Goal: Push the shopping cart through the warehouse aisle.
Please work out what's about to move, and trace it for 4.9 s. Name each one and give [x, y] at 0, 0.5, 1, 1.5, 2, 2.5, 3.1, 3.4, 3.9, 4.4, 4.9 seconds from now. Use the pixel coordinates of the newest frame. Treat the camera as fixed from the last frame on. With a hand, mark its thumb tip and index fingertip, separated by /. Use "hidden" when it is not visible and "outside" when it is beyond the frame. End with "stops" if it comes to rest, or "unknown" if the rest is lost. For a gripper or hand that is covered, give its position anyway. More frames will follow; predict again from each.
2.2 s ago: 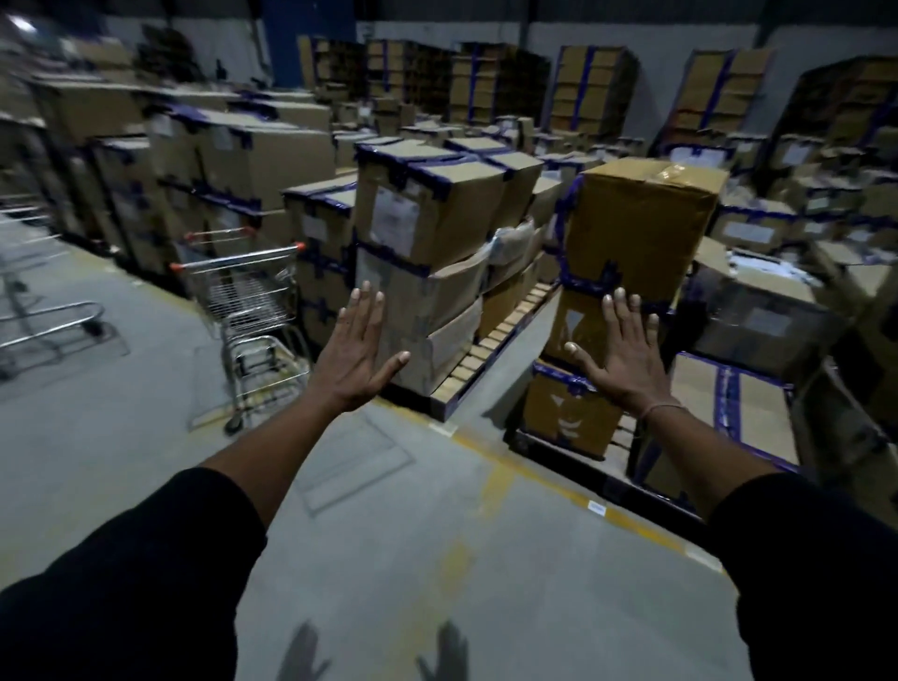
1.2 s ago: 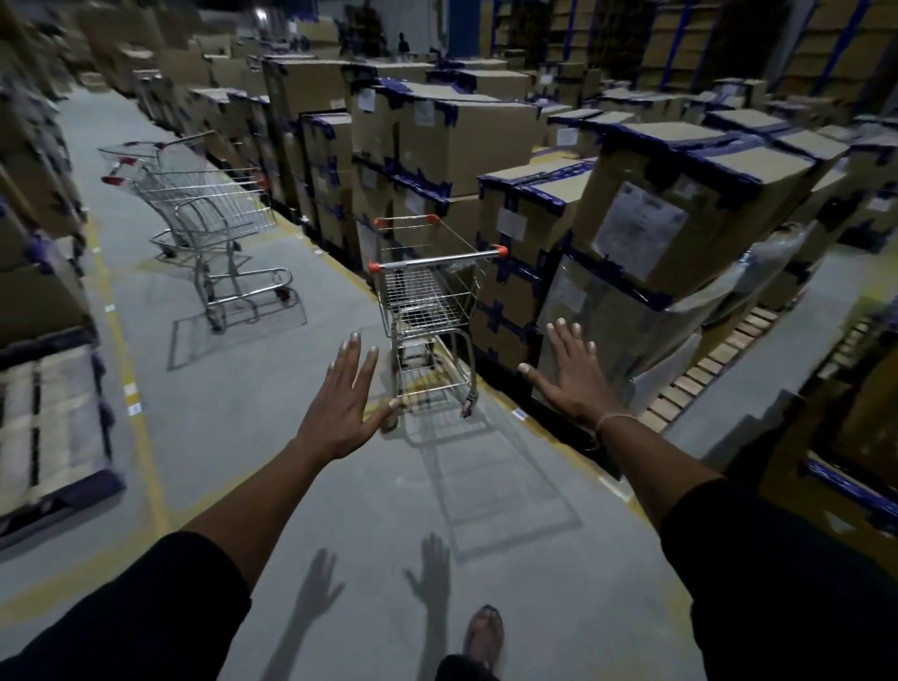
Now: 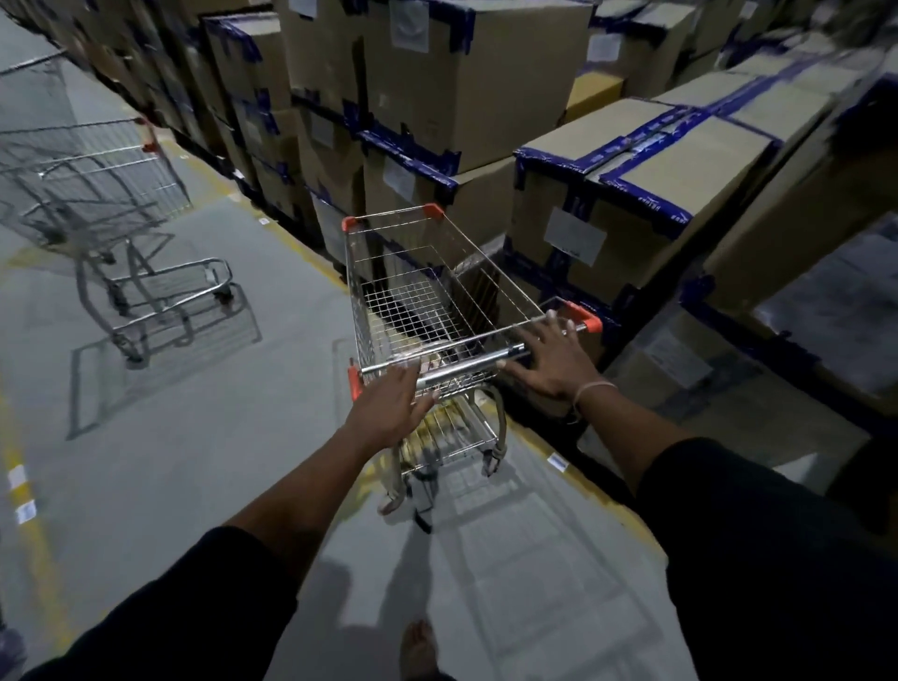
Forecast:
metal shopping cart with orange corners: [435, 330] [433, 335] [446, 388] [495, 457] [571, 601] outside outside outside hidden hidden hidden
left hand: [436, 391]/[419, 361] [424, 387]/[399, 393] [428, 501]/[393, 496] [450, 663]/[408, 630] outside outside unknown
right hand: [500, 360]/[515, 325] [494, 369]/[513, 353] [515, 485]/[540, 457] [555, 679]/[602, 632] outside outside unknown

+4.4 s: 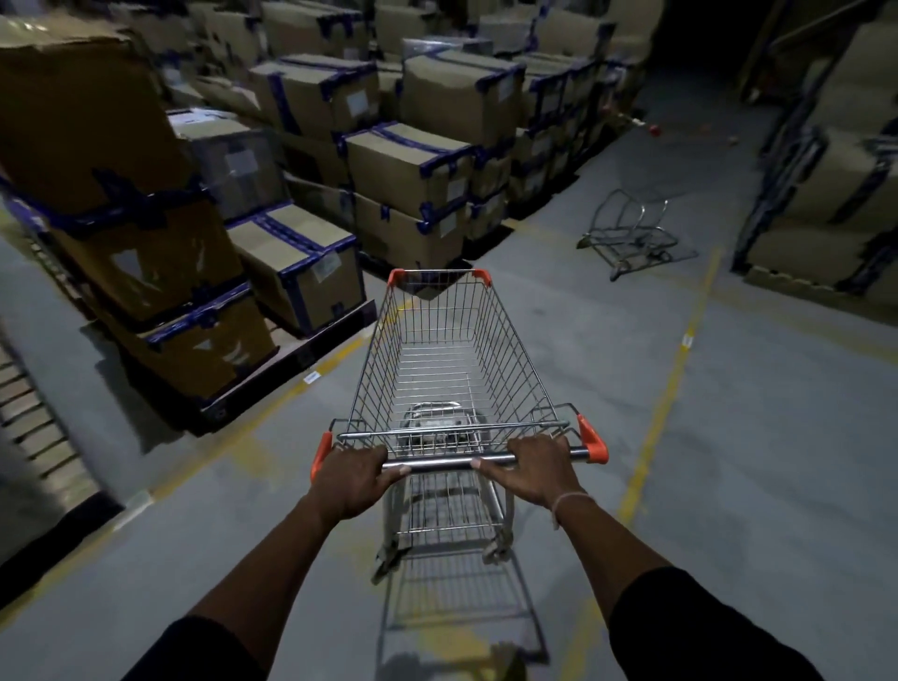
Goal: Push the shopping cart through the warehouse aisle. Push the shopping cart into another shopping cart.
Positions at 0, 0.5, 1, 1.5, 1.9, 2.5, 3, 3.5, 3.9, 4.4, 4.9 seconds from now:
metal shopping cart with orange corners: [442, 396] [527, 330] [591, 282] [619, 237] [628, 212] [642, 183] [621, 169] [602, 158] [603, 153] [613, 147] [456, 258]
left hand: [406, 463]/[375, 470] [503, 372]/[472, 382] [573, 314]/[541, 329] [614, 262]/[587, 276] [632, 234]/[603, 251] [650, 204]/[626, 222] [636, 185]/[616, 203] [621, 173]/[603, 192] [618, 171]/[603, 188] [633, 160]/[615, 168] [641, 131]/[624, 135]
right hand: [474, 460]/[511, 460] [558, 376]/[584, 391] [618, 318]/[636, 329] [649, 263]/[661, 276] [660, 236]/[671, 247] [672, 198]/[676, 205] [649, 180]/[653, 187] [628, 167]/[629, 175] [627, 161]/[624, 170] [633, 155]/[625, 157] [644, 127]/[643, 126]

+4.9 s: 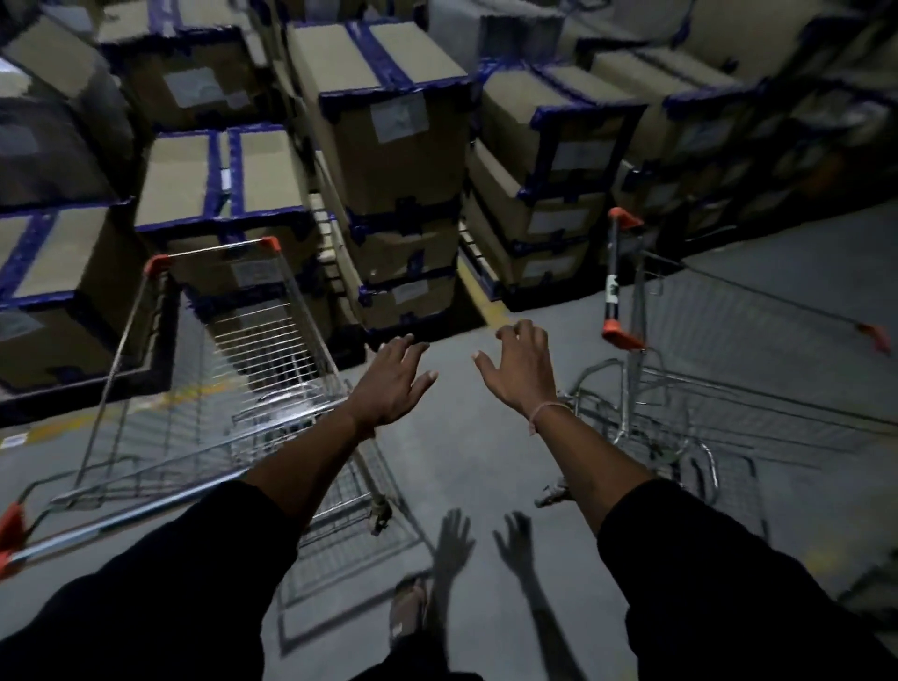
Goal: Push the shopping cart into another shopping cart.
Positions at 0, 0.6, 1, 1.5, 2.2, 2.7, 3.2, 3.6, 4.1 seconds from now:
metal shopping cart with orange corners: [709, 386] [709, 386] [708, 381] [704, 383] [686, 349] [641, 323] [592, 329] [549, 331] [495, 335]
left hand: [434, 372]/[423, 348] [543, 303]/[548, 275] [573, 270]/[595, 242] [610, 256]/[625, 252] [593, 272]/[599, 259] [574, 299]/[572, 281] [584, 350]/[557, 334] [572, 374]/[540, 371] [532, 399]/[486, 406]
right hand: [476, 354]/[502, 342] [585, 296]/[617, 287] [594, 286]/[620, 277] [605, 291]/[612, 284] [600, 277]/[609, 288] [596, 303]/[602, 324] [607, 340]/[615, 366] [610, 357]/[626, 392] [580, 367]/[595, 381]

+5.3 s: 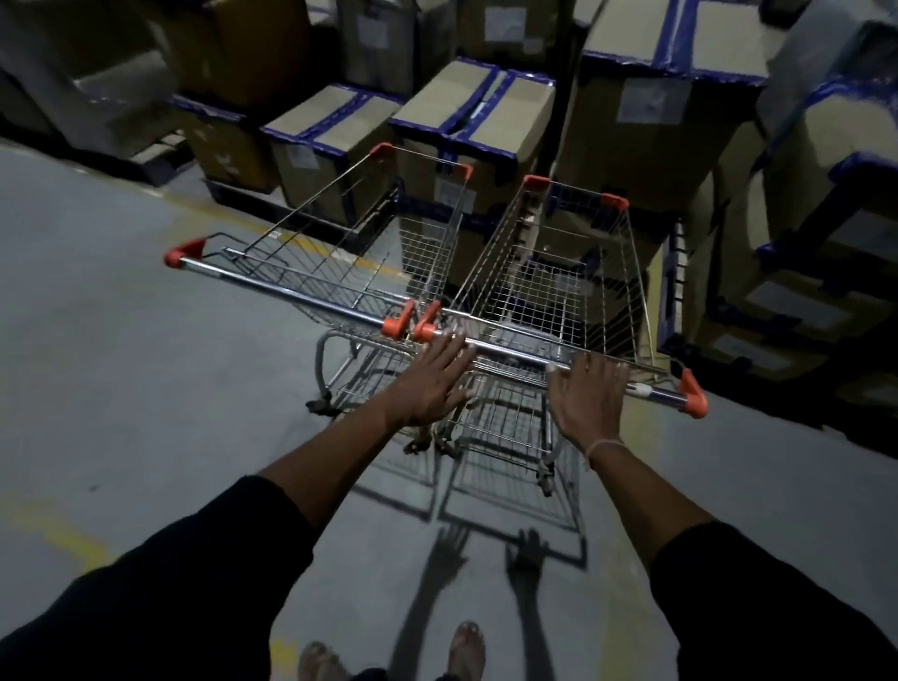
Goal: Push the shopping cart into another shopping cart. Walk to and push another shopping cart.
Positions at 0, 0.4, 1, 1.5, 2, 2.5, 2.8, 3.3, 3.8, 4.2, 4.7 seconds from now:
metal shopping cart with orange corners: [540, 323] [485, 340] hidden hidden hidden hidden hidden hidden hidden hidden hidden
left hand: [473, 390]/[470, 344] [253, 478]/[250, 431] outside outside outside unknown
right hand: [555, 367]/[577, 369] [320, 459]/[342, 406] outside outside outside outside outside unknown

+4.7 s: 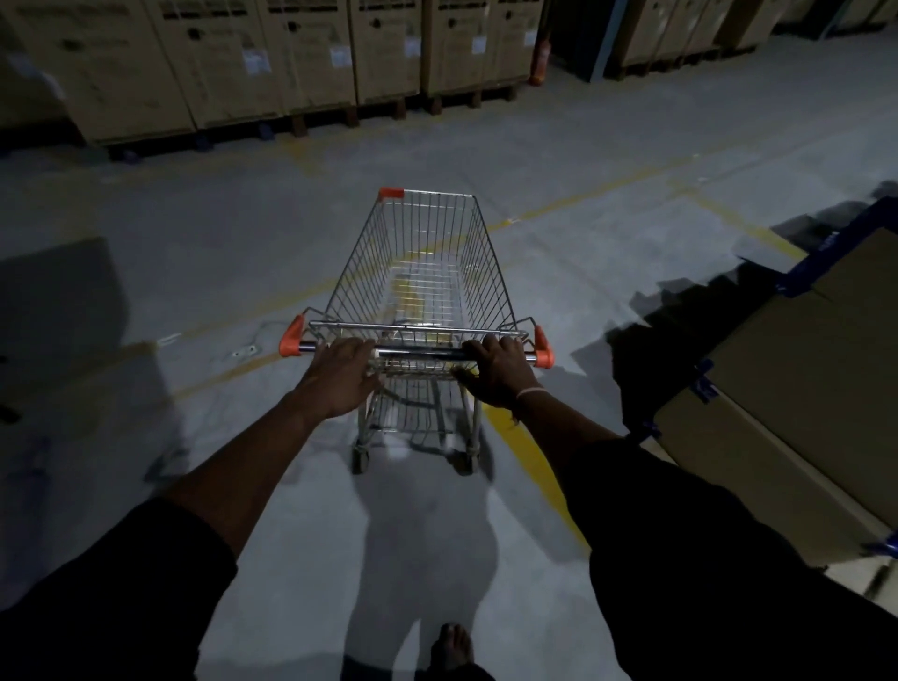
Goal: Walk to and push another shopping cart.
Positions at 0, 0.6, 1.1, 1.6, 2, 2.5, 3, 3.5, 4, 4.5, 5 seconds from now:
metal shopping cart missing one orange corner: [421, 309] [386, 387] [349, 555] outside outside hidden hidden hidden hidden hidden hidden
left hand: [381, 373]/[370, 341] [351, 456]/[352, 436] [301, 601]/[306, 569] outside outside unknown
right hand: [453, 367]/[470, 352] [428, 467]/[478, 475] [366, 674]/outside outside outside unknown

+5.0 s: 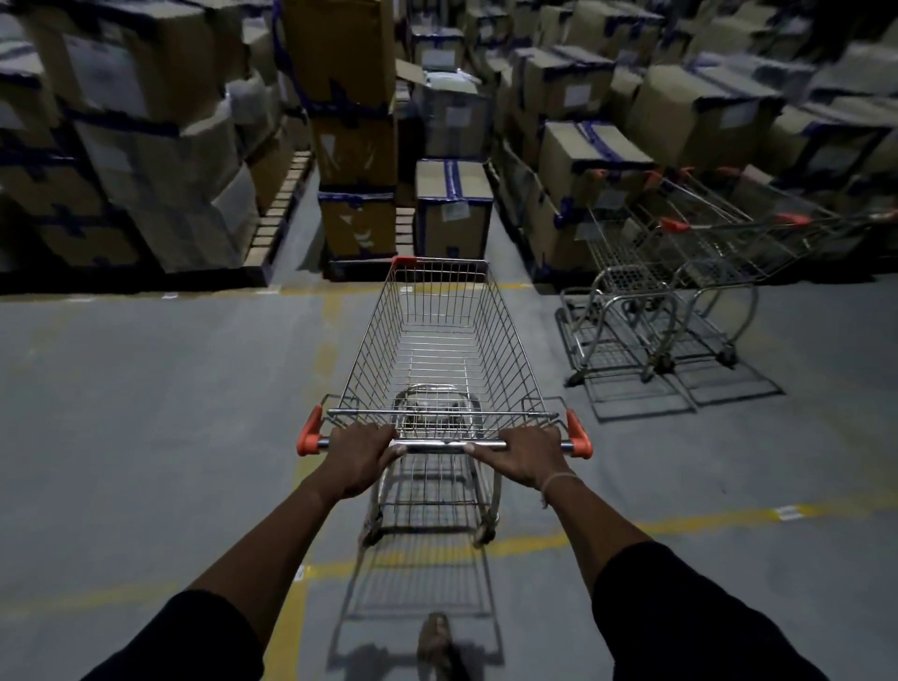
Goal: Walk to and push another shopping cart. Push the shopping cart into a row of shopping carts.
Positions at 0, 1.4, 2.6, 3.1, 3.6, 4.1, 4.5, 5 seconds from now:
metal shopping cart missing one orange corner: [438, 379] [589, 201] [546, 210] [546, 210] hidden hidden hidden hidden
left hand: [405, 445]/[392, 438] [579, 227]/[564, 235] [359, 267]/[332, 248] [152, 320]/[100, 315] outside outside outside outside
right hand: [466, 446]/[507, 460] [608, 235]/[618, 240] [417, 238]/[417, 220] [232, 261]/[230, 241] [21, 224]/[18, 206] outside outside outside

